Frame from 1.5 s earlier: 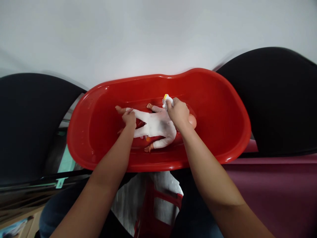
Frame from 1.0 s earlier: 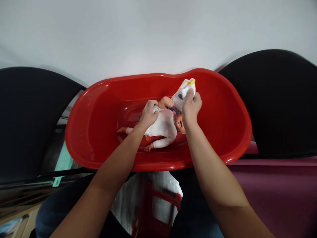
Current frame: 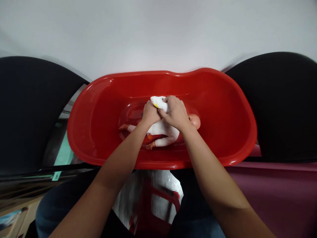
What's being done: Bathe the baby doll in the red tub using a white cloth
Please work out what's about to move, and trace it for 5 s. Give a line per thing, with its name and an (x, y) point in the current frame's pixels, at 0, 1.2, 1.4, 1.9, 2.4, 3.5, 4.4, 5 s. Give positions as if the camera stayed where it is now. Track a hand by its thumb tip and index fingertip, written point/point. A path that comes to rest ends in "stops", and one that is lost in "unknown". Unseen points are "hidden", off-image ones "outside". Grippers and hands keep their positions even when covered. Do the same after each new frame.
white cloth with yellow patch: (160, 103) (167, 104) (169, 105) (158, 103) (161, 105) (162, 104) (172, 107) (162, 98)
right hand: (161, 109)/(162, 102) (170, 97)/(168, 107) (173, 96)/(171, 106) (159, 107)/(158, 108) (165, 112)/(159, 100) (159, 104)/(163, 104) (174, 93)/(167, 101) (161, 101)/(162, 95)

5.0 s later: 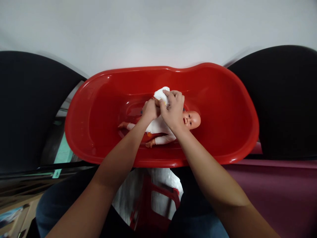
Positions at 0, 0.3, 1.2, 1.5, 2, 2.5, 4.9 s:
white cloth with yellow patch: (162, 95) (167, 95) (160, 99) (164, 98) (169, 108) (160, 101) (166, 97)
right hand: (161, 98)/(161, 91) (165, 96)/(165, 95) (160, 101)/(165, 90) (165, 94)/(166, 97) (170, 95)/(170, 108) (159, 103)/(163, 101) (167, 91)/(165, 96)

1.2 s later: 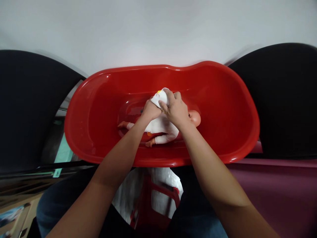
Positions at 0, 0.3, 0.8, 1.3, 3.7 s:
white cloth with yellow patch: (160, 98) (163, 97) (168, 107) (160, 100) (165, 97)
right hand: (160, 100)/(164, 89) (164, 93)/(166, 96) (170, 94)/(170, 107) (159, 102)/(163, 101) (166, 90)/(165, 96)

